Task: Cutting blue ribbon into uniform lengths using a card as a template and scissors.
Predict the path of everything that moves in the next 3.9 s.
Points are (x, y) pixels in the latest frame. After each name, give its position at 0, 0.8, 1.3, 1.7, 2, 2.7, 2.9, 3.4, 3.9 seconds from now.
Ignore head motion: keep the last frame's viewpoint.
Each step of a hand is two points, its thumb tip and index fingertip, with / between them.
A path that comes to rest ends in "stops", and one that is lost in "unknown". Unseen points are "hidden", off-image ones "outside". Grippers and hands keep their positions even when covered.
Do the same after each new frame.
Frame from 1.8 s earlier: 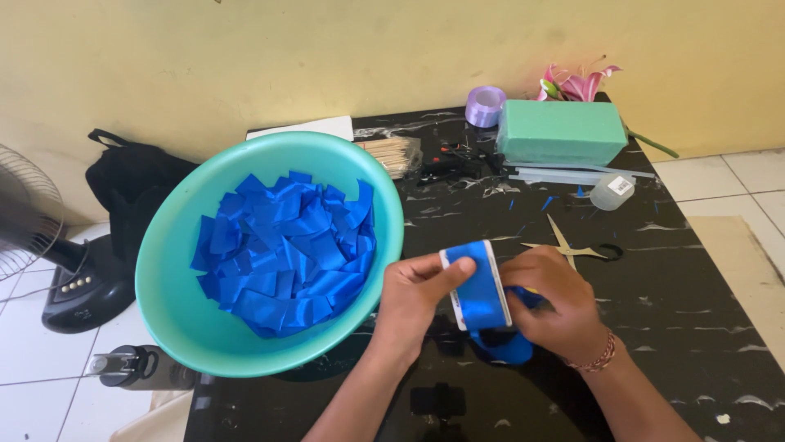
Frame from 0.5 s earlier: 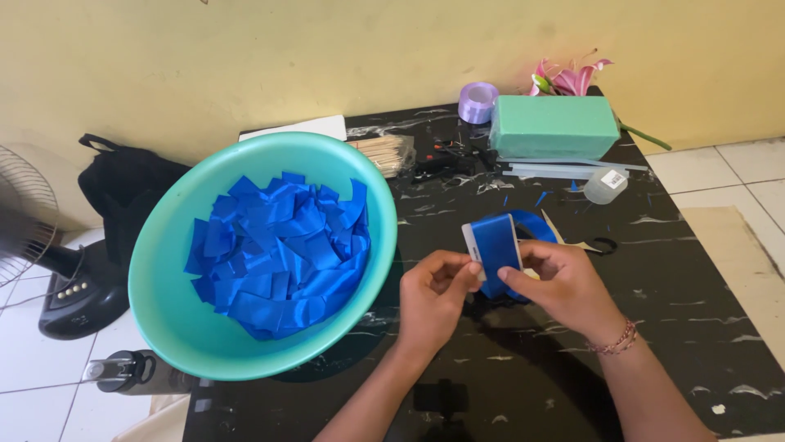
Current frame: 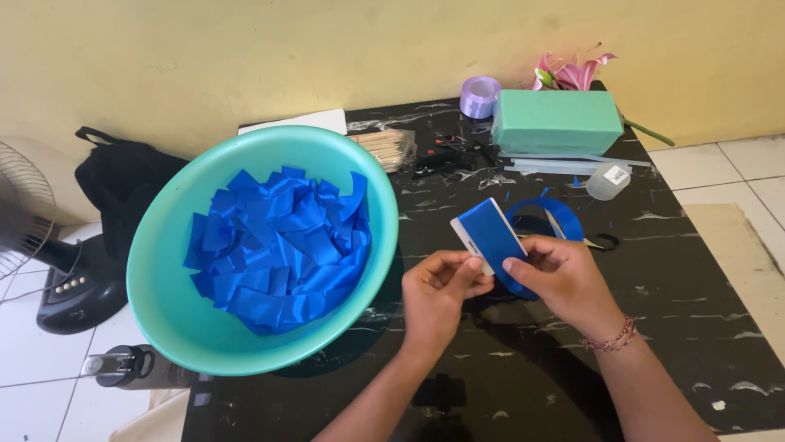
white printed card: (488, 237) (470, 260) (413, 249) (417, 247) (413, 247) (418, 250) (416, 252) (407, 250) (401, 246)
black-handled scissors: (574, 241) (574, 241) (566, 244) (579, 265) (584, 267) (634, 328) (650, 338) (492, 352) (464, 308)
bunch of blue ribbon lengths: (492, 237) (472, 257) (412, 247) (416, 245) (412, 245) (416, 247) (415, 247) (405, 249) (399, 244)
left hand: (476, 261)/(476, 257) (487, 274)/(479, 270) (437, 252)/(425, 250) (439, 250)/(429, 248) (437, 247)/(424, 244) (439, 254)/(433, 250) (438, 254)/(432, 251) (429, 253)/(417, 250) (421, 248)/(415, 251)
right hand: (506, 266)/(505, 268) (518, 273)/(513, 253) (588, 289)/(583, 244) (595, 283)/(594, 269) (591, 298)/(594, 265) (642, 361)/(651, 357) (666, 361)/(658, 343) (477, 388)/(472, 336) (446, 346)/(444, 304)

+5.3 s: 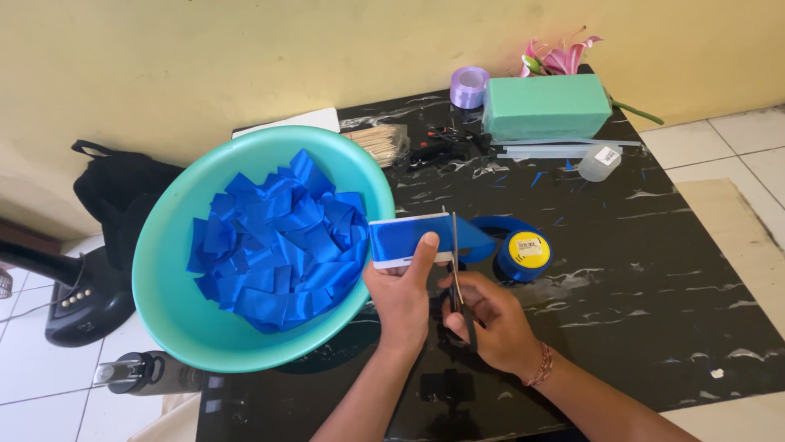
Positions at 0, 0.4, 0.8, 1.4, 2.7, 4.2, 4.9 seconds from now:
white printed card: (410, 241) (408, 241) (406, 240) (408, 243) (468, 292) (475, 302) (477, 308)
black-handled scissors: (456, 282) (454, 284) (453, 284) (455, 283) (556, 254) (550, 267) (523, 276)
bunch of blue ribbon lengths: (407, 238) (405, 238) (405, 238) (407, 241) (472, 289) (477, 300) (481, 307)
left hand: (430, 243)/(422, 248) (428, 242)/(421, 249) (427, 242)/(421, 250) (429, 246)/(417, 255) (468, 311)/(463, 306) (467, 323)/(462, 316) (471, 330)/(460, 323)
right hand: (447, 323)/(442, 288) (443, 325)/(441, 294) (442, 324)/(440, 293) (441, 323)/(441, 295) (594, 282)/(571, 237) (593, 289)/(559, 252) (564, 302)/(531, 263)

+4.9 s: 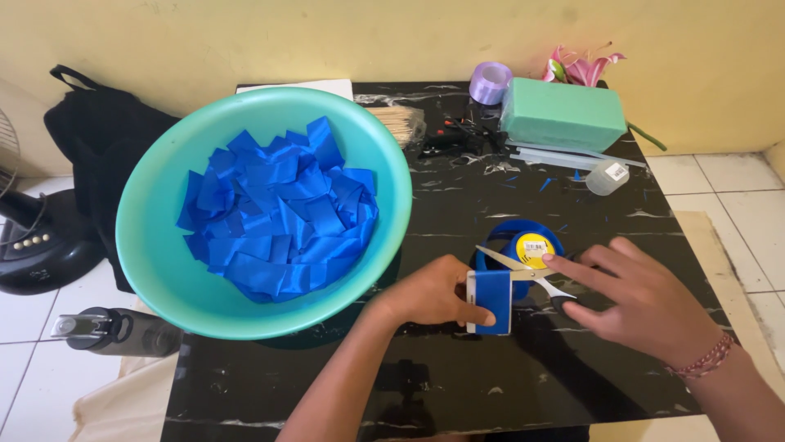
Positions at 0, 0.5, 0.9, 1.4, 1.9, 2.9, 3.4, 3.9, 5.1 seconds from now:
white printed card: (488, 302) (490, 304) (491, 306) (491, 308) (491, 310) (491, 312) (490, 291) (489, 277) (483, 252)
black-handled scissors: (537, 275) (537, 275) (536, 277) (539, 279) (540, 279) (544, 281) (612, 239) (603, 285) hidden
bunch of blue ribbon lengths: (493, 301) (494, 302) (494, 305) (493, 307) (493, 309) (494, 310) (492, 289) (491, 275) (485, 234)
left hand: (481, 322)/(469, 315) (482, 326)/(470, 315) (483, 329)/(472, 318) (481, 330)/(470, 322) (480, 330)/(471, 322) (480, 331)/(470, 325) (483, 312)/(472, 306) (484, 298)/(477, 292) (498, 266)/(483, 271)
right hand: (572, 304)/(549, 263) (576, 302)/(549, 264) (579, 301)/(552, 267) (584, 300)/(554, 268) (589, 302)/(554, 269) (590, 300)/(555, 269) (619, 275)/(626, 252) (613, 312)/(623, 293) (490, 249)/(501, 251)

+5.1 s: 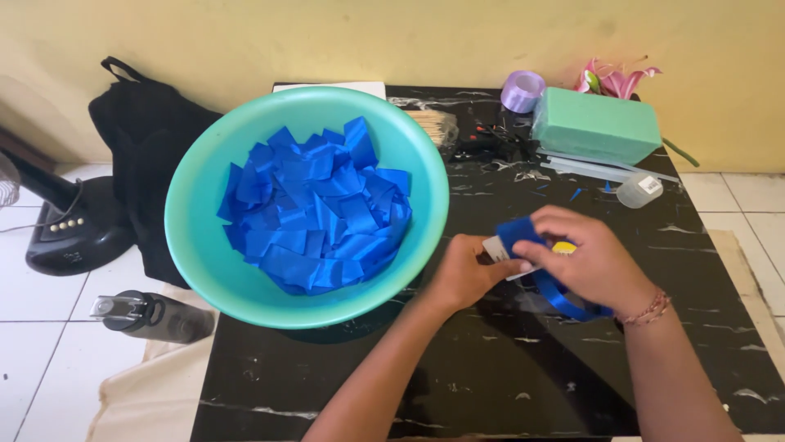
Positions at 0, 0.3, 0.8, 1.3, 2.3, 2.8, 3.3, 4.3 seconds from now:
white printed card: (509, 255) (511, 259) (517, 255) (496, 246) (485, 238) (485, 234) (491, 236) (499, 240)
bunch of blue ribbon lengths: (518, 236) (501, 200) (354, 253) stops
left hand: (523, 270)/(508, 275) (522, 268)/(511, 270) (514, 268)/(505, 245) (505, 260)/(496, 254) (485, 248)/(491, 244) (492, 241)/(489, 229) (480, 237)/(484, 229) (496, 236)/(500, 242)
right hand: (518, 252)/(529, 255) (492, 202)/(489, 214) (385, 220)/(364, 191) (563, 212)/(559, 206) (610, 252)/(635, 258) (502, 262)/(516, 196) (509, 236)/(524, 187) (506, 237)/(507, 248)

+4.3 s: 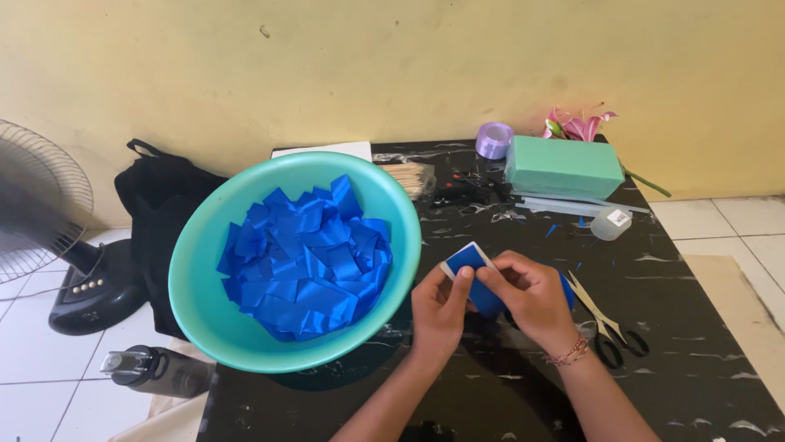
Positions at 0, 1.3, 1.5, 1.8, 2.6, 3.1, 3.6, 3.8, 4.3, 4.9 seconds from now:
white printed card: (472, 274) (470, 275) (471, 278) (471, 280) (474, 281) (449, 271) (466, 284) (477, 295) (494, 317) (495, 321)
left hand: (469, 270)/(475, 276) (466, 277)/(476, 271) (470, 280)/(477, 278) (468, 277)/(476, 282) (467, 280)/(465, 285) (435, 267)/(434, 275) (454, 274)/(456, 287) (466, 282)/(461, 295) (487, 300)/(477, 315) (486, 302)/(483, 313)
right hand: (477, 271)/(479, 280) (481, 280)/(482, 286) (481, 286)/(482, 286) (481, 287)/(482, 288) (484, 287)/(484, 290) (465, 313)/(468, 306) (494, 298)/(490, 282) (508, 291)/(509, 275) (497, 292)/(498, 279) (500, 301)/(496, 285)

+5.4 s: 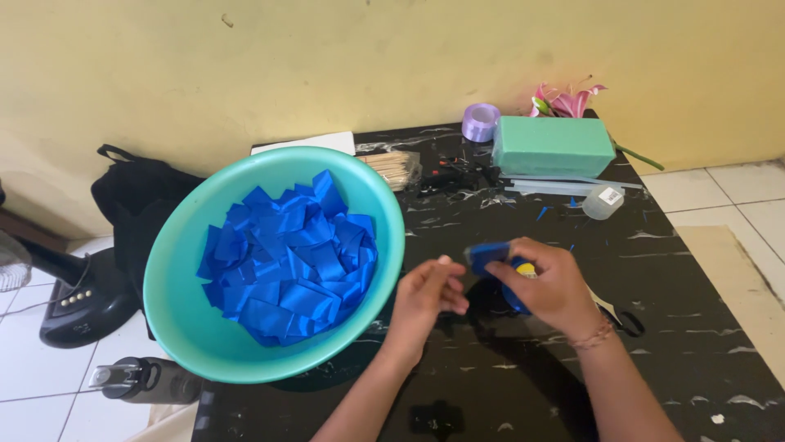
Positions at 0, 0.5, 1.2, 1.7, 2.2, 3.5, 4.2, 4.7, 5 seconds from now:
white printed card: (488, 258) (477, 255) (463, 265) (466, 275) (456, 270) (430, 259) (441, 263) stops
black-handled scissors: (601, 303) (601, 303) (601, 303) (607, 307) (611, 309) (480, 361) (482, 320) stops
left hand: (445, 264)/(462, 273) (464, 274)/(464, 271) (477, 285)/(471, 280) (478, 292)/(472, 293) (469, 286)/(464, 287) (451, 271)/(445, 275) (460, 274)/(459, 278) stops
right hand: (497, 273)/(499, 270) (486, 282)/(485, 284) (486, 298)/(485, 298) (505, 292)/(497, 275) (631, 348)/(636, 325) (466, 408)/(457, 363) (463, 356)/(459, 312) (459, 355)/(455, 321) (458, 356)/(457, 323)

